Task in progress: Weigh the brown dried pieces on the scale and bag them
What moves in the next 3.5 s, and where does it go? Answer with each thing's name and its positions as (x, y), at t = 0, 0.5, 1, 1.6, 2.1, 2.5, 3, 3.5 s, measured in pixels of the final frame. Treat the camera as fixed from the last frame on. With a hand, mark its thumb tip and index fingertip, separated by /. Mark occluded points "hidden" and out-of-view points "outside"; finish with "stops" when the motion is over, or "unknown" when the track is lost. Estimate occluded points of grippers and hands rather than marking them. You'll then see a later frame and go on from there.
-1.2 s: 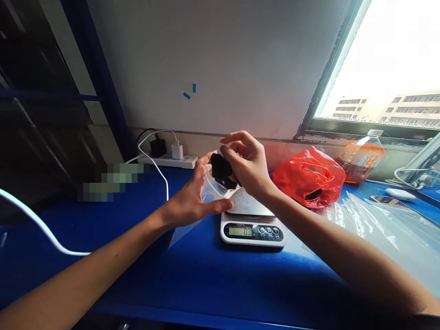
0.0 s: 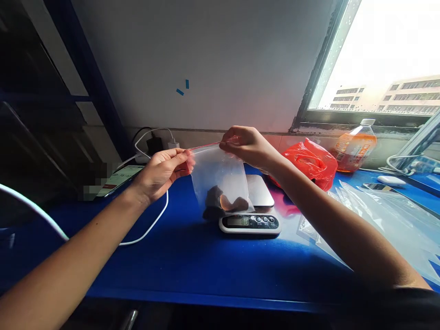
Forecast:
clear zip bag: (220, 182) (220, 198) (225, 216) (221, 199) (212, 173) (202, 174) (197, 170) (197, 168)
bunch of brown dried pieces: (224, 203) (216, 223) (219, 239) (221, 222) (219, 197) (200, 200) (194, 199) (194, 197)
left hand: (193, 154)/(192, 157) (205, 162)/(198, 164) unknown
right hand: (219, 145)/(223, 147) (218, 162)/(215, 152) (215, 172)/(200, 156) (221, 162)/(218, 153) (247, 135)/(242, 125) (219, 146)/(227, 149) (227, 131)/(229, 138) (227, 146)/(227, 149)

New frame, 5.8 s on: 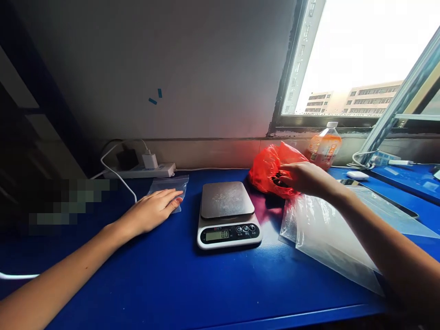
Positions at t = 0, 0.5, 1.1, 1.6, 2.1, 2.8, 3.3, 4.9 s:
dark curled dried piece: hidden hidden hidden (290, 178) (289, 174) (266, 185) hidden (228, 197)
left hand: (180, 199)/(182, 191) (180, 199)/(183, 192) (180, 201)/(183, 193) (181, 206)/(181, 196) (182, 200)/(184, 194) (183, 207)/(184, 198) (185, 194)/(189, 189) (187, 200)/(191, 194)

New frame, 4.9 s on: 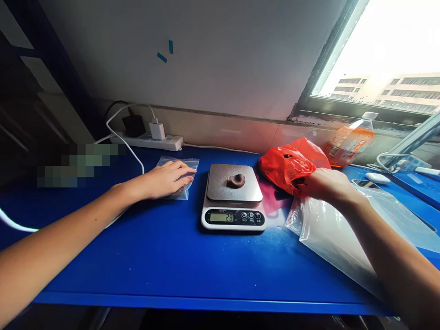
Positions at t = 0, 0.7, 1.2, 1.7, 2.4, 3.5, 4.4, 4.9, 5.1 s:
left hand: (192, 178)/(196, 172) (191, 178)/(195, 171) (191, 178)/(196, 172) (200, 181)/(207, 177) (199, 185)/(203, 179) (198, 186)/(202, 182) (196, 190)/(201, 185) unknown

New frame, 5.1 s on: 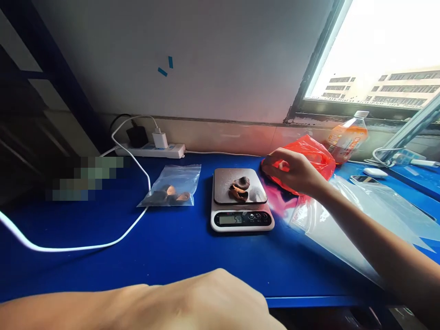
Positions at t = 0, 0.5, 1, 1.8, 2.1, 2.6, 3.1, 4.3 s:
tan oblong dried piece: (265, 168) (247, 159) (247, 167) (239, 175) (239, 176) (241, 172) (241, 177) (242, 174)
right hand: (266, 167)/(268, 168) (249, 165)/(247, 166) (253, 169)/(249, 161) (251, 174)/(246, 171) (242, 173)/(242, 167) (245, 174)/(243, 170) (242, 175)/(241, 175) (321, 142)/(320, 128)

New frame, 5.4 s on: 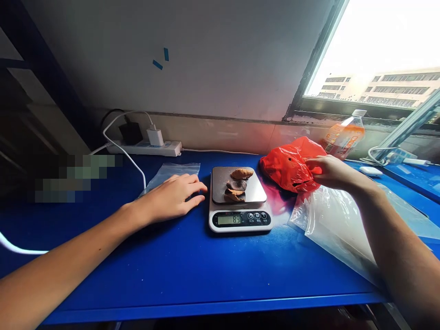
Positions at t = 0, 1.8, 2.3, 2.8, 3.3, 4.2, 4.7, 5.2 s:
left hand: (204, 197)/(206, 194) (203, 198)/(207, 194) (203, 197)/(207, 194) (202, 197)/(208, 194) (201, 197)/(207, 195) (200, 196)/(205, 189) (200, 196)/(205, 189) (198, 193)/(203, 184)

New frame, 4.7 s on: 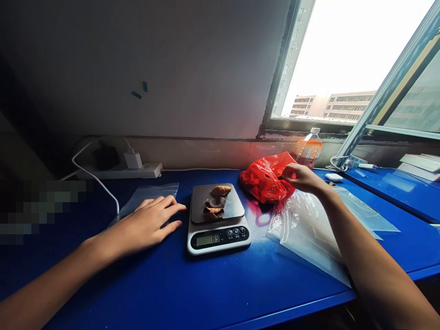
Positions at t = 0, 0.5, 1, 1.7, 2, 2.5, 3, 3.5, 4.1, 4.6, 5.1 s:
small brown dried piece: hidden hidden hidden (285, 172) (296, 160) (246, 185) (231, 210) (233, 213) (232, 209) stops
left hand: (180, 219)/(186, 211) (179, 216)/(185, 206) (178, 215)/(181, 205) (177, 220)/(182, 209) (178, 220)/(183, 210) (178, 221)/(183, 212) (178, 222)/(183, 213) (177, 224)/(183, 214) (177, 225)/(184, 215) (171, 218)/(175, 209) (171, 214)/(175, 202)
right hand: (283, 178)/(285, 181) (282, 182)/(280, 183) (282, 187)/(278, 188) (283, 169)/(283, 169) (294, 156)/(297, 155) (249, 187)/(245, 185) (232, 203)/(231, 205) (233, 216)/(233, 216) (240, 195)/(240, 202) (280, 188)/(278, 182) (266, 184)/(260, 179)

